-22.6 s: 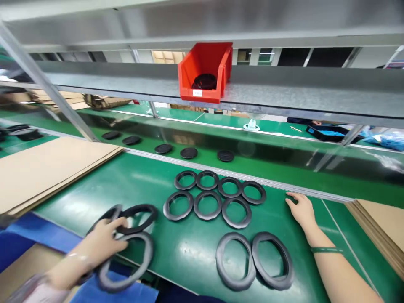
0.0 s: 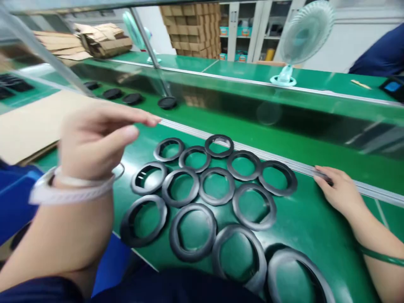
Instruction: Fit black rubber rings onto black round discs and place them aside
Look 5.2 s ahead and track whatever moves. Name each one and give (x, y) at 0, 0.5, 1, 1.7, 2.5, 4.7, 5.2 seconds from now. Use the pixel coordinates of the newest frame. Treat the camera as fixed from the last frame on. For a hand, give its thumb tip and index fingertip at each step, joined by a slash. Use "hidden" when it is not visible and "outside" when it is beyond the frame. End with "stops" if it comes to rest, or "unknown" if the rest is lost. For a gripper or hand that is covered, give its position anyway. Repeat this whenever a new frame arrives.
black rubber ring: (169, 150) (165, 151) (161, 148) (164, 131) (205, 148) (220, 193) (207, 178)
left hand: (147, 161)/(156, 149) (155, 143)/(163, 145) (158, 143)/(163, 139) (163, 141)/(162, 137) (193, 149)/(198, 150) (212, 181)/(210, 188) (202, 204)/(198, 188)

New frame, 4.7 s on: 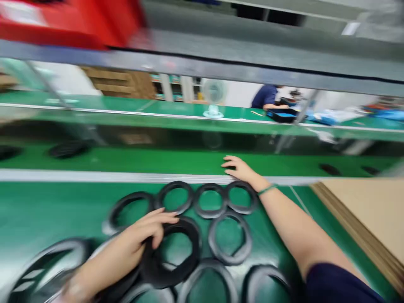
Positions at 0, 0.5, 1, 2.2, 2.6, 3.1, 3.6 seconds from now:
black rubber ring: (171, 251) (145, 241) (46, 200) (75, 200) (71, 201) (62, 190) (65, 207)
left hand: (159, 238)/(156, 251) (137, 291)/(136, 261) (49, 205)/(47, 204) (61, 215)/(61, 215) (71, 215)/(69, 211) (64, 207)/(68, 204) (67, 213)/(68, 206)

